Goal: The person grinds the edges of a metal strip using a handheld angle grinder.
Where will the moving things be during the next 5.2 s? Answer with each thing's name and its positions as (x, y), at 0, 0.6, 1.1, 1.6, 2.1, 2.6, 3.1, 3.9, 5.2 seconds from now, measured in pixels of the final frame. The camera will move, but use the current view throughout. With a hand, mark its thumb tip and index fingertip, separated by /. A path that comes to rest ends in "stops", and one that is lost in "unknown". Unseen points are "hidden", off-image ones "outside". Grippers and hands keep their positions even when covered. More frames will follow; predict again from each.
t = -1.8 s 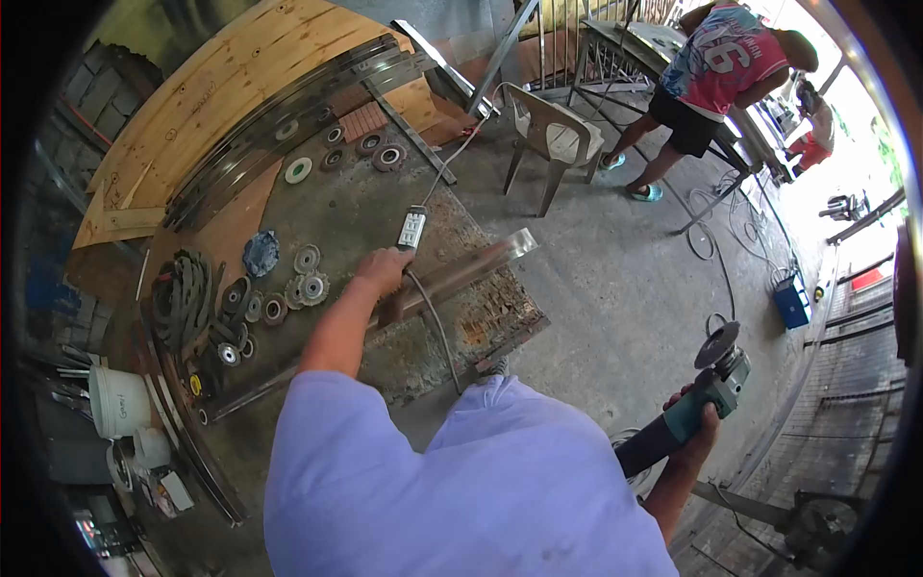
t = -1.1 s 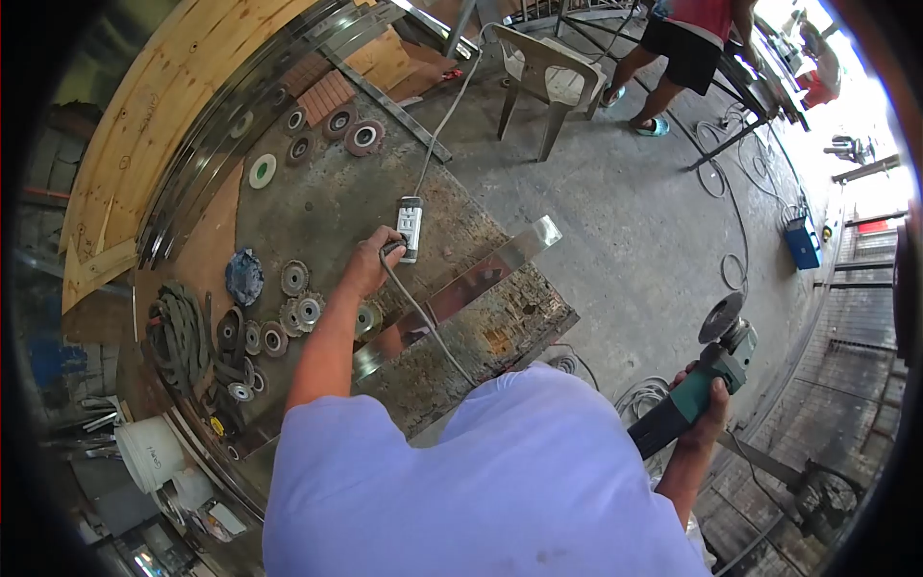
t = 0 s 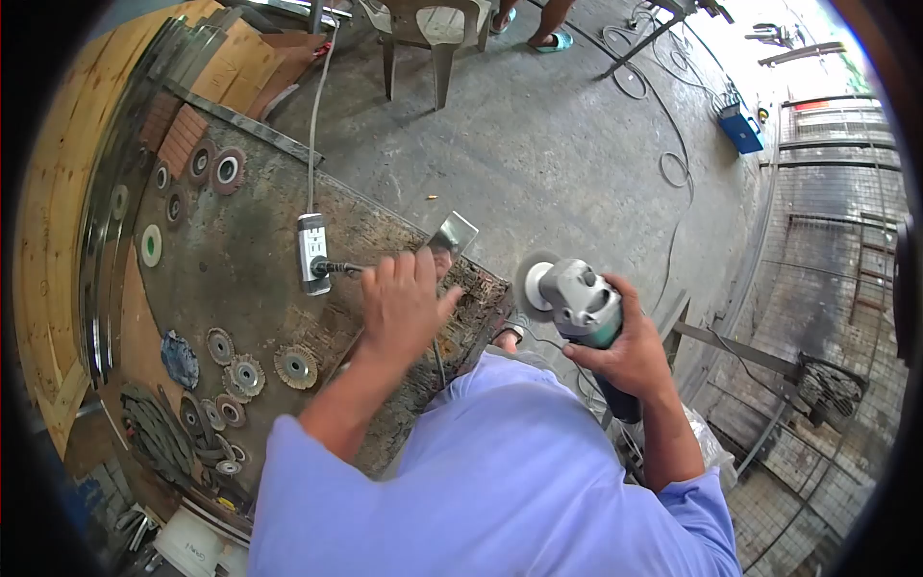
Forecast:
teal and silver angle grinder: (594, 317) (533, 280) (517, 269) (500, 254) (498, 252) (519, 276) (491, 242) (523, 273) (513, 272)
left hand: (451, 292)/(425, 263) (537, 310)/(570, 331) (522, 305)/(562, 307) (504, 288)/(550, 282) (500, 285)/(548, 286) (517, 308)/(567, 318) (485, 266)/(547, 275) (523, 309)/(562, 334) (519, 305)/(563, 305)
right hand: (568, 352)/(607, 276) (525, 309)/(555, 238) (504, 301)/(531, 225) (492, 278)/(513, 206) (491, 283)/(512, 209) (500, 309)/(541, 237) (484, 271)/(505, 198) (502, 303)/(545, 235) (499, 309)/(527, 230)

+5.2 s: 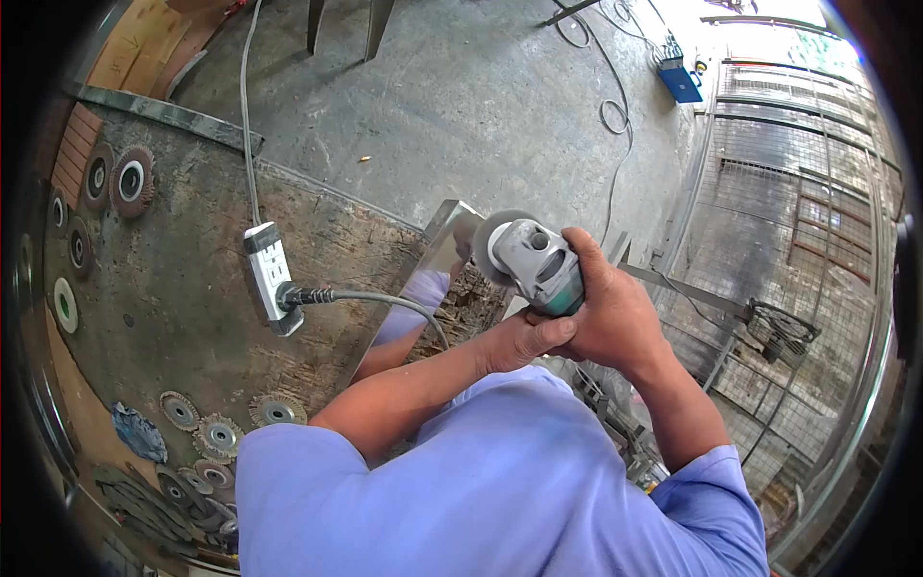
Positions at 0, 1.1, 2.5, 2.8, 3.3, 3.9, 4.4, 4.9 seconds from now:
teal and silver angle grinder: (548, 280) (544, 281) (634, 288) (633, 262) (600, 264) (581, 245) (563, 240) (574, 233)
long shiny metal strip: (376, 365) (376, 365) (373, 364) (361, 400) (392, 384) stops
left hand: (573, 326)/(590, 304) (571, 330)/(588, 303) (393, 362)/(352, 330) (394, 364)/(364, 348) (430, 355)/(395, 345) stops
right hand: (541, 326)/(566, 232) (544, 327)/(568, 233) (619, 313)/(644, 244) (623, 292)/(636, 212) (605, 304)/(591, 217) (596, 286)/(571, 198) (579, 285)/(543, 194) (588, 275)/(552, 183)

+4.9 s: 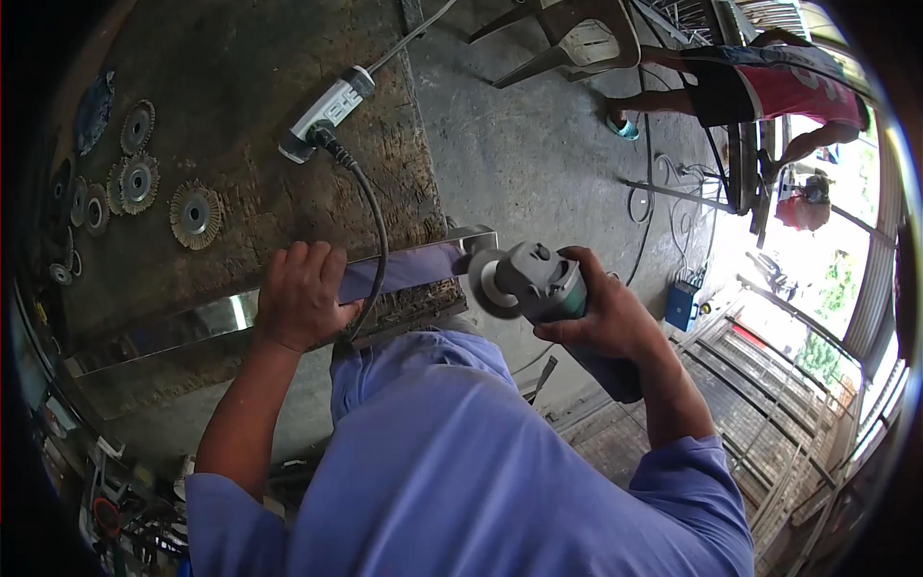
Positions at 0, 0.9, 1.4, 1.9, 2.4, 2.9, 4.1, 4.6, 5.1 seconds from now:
teal and silver angle grinder: (555, 291) (553, 284) (548, 280) (547, 286) (557, 277) (550, 316) (552, 307) (561, 286) (565, 294)
right hand: (543, 329)/(567, 247) (537, 326)/(561, 245) (536, 330)/(556, 248) (537, 335)/(554, 245) (543, 321)/(564, 238) (533, 354)/(557, 282) (535, 340)/(556, 270) (546, 321)/(567, 252) (549, 327)/(570, 256)

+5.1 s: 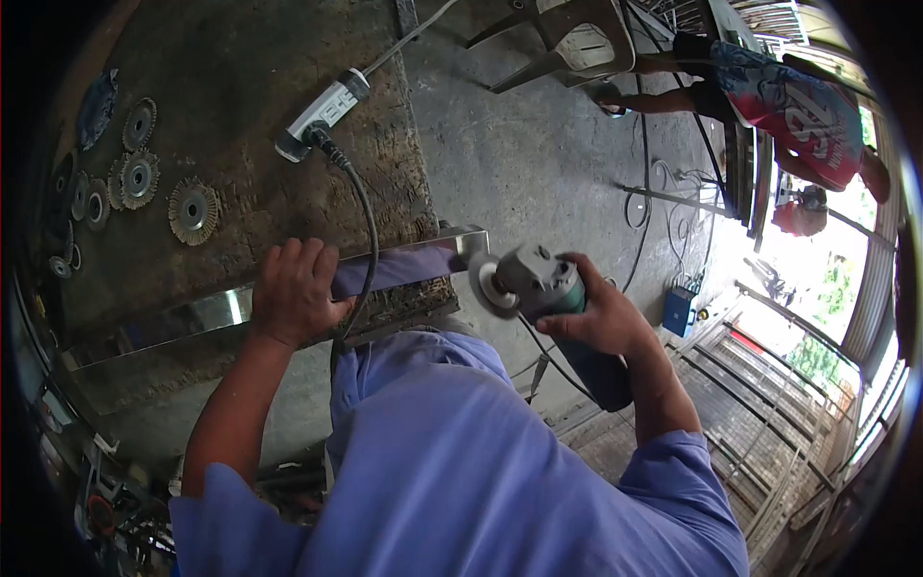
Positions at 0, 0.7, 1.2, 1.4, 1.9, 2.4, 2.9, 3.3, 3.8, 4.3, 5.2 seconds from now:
teal and silver angle grinder: (555, 293) (591, 358) (544, 388) (539, 383) (511, 350) (509, 329) (506, 300) (505, 299) (503, 299) (503, 301) (509, 339)
long shiny metal strip: (293, 293) (301, 290) (348, 279) stops
left hand: (344, 303)/(330, 250) (337, 297)/(333, 262) (395, 335)/(428, 296) (440, 302)/(473, 259) (506, 378)/(498, 411) (503, 369)/(520, 379) (506, 338)/(528, 350) (498, 338)/(519, 355) (497, 340)/(519, 354) (502, 342)/(524, 357) (506, 376)/(514, 391)
right hand: (538, 325)/(561, 255) (569, 376)/(604, 335) (518, 404)/(568, 371) (510, 397)/(567, 365) (482, 374)/(545, 336) (478, 356)/(547, 313) (489, 332)/(550, 285) (485, 329)/(550, 282) (493, 332)/(551, 284) (488, 336)/(549, 286) (481, 360)/(547, 320)

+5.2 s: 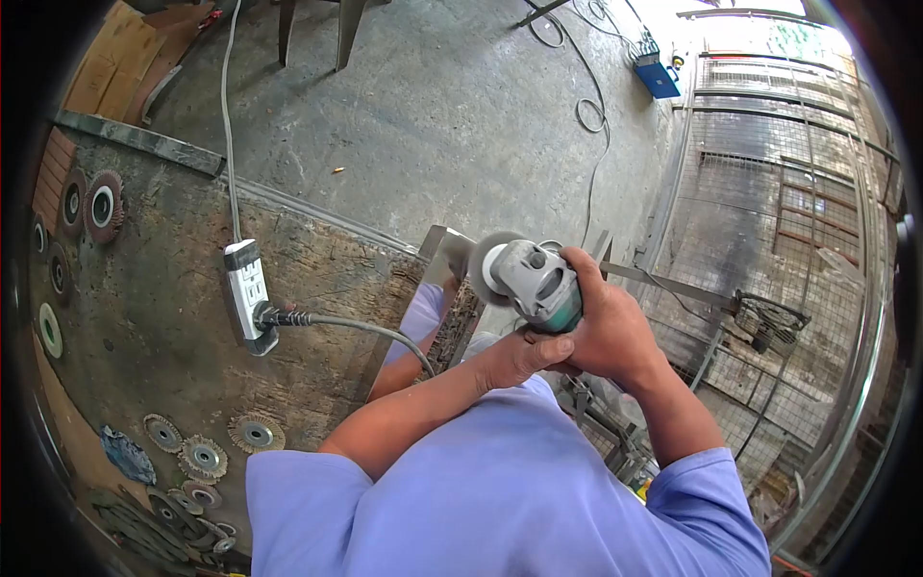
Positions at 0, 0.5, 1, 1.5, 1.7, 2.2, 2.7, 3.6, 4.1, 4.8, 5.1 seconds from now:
teal and silver angle grinder: (548, 299) (532, 280) (536, 276) (542, 289) (540, 284) (513, 261) (544, 289) (535, 290) (589, 298) (535, 206) (507, 192)
long shiny metal strip: (394, 375) (394, 375) (394, 375) (394, 375) (394, 375) (394, 375) (394, 375) (394, 375) (394, 375) (400, 335) (403, 330)
left hand: (571, 341)/(589, 324) (549, 329)/(581, 330) (556, 321)/(583, 329) (553, 336)/(599, 345) (554, 333)/(599, 345) (523, 310)/(587, 307) (556, 332)/(601, 346) (552, 331)/(597, 336) (554, 386)/(541, 344) (430, 297)/(407, 297) (431, 299)/(404, 287)
right hand: (541, 340)/(566, 255) (527, 326)/(549, 233) (535, 318)/(552, 226) (551, 331)/(567, 243) (551, 326)/(569, 243) (530, 303)/(539, 210) (555, 328)/(575, 245) (548, 328)/(564, 245) (575, 331)/(601, 264) (546, 232)/(527, 185) (526, 214)/(495, 173)

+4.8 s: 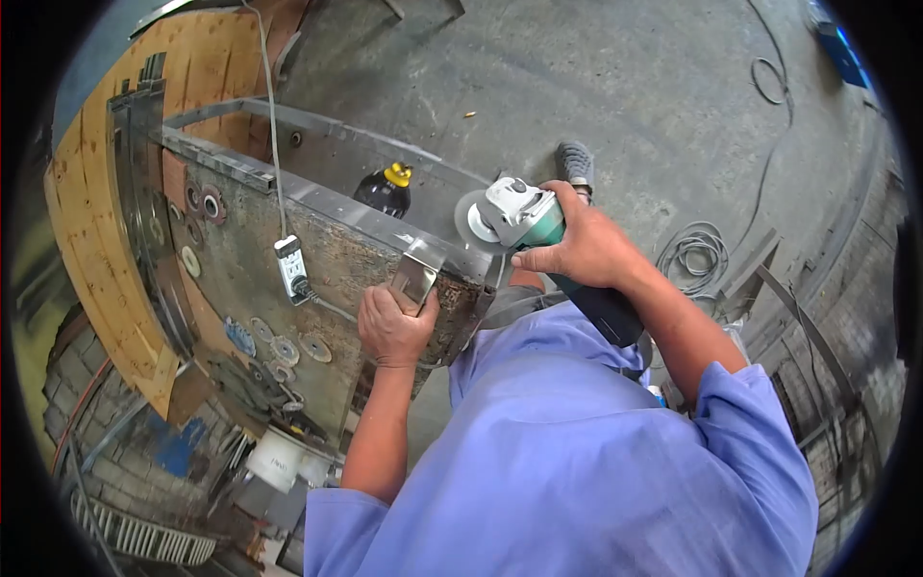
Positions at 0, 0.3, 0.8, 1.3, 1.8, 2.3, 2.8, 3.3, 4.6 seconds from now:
teal and silver angle grinder: (535, 225) (496, 206) (469, 205) (448, 214) (440, 210) (455, 203) (450, 206) (492, 194) (445, 211)
left hand: (428, 292)/(393, 293) (429, 293)/(392, 285) (433, 303)/(391, 281) (430, 299)/(390, 280) (432, 301)/(391, 279) (430, 302)/(390, 280) (430, 294)/(390, 284) (422, 313)/(388, 281) (421, 294)/(384, 274)
right hand: (524, 265)/(549, 191) (494, 243)/(506, 175) (471, 239)/(478, 173) (460, 247)/(458, 175) (454, 245)/(449, 173) (463, 242)/(463, 171) (463, 245)/(459, 175) (492, 231)/(502, 164) (454, 248)/(451, 173)

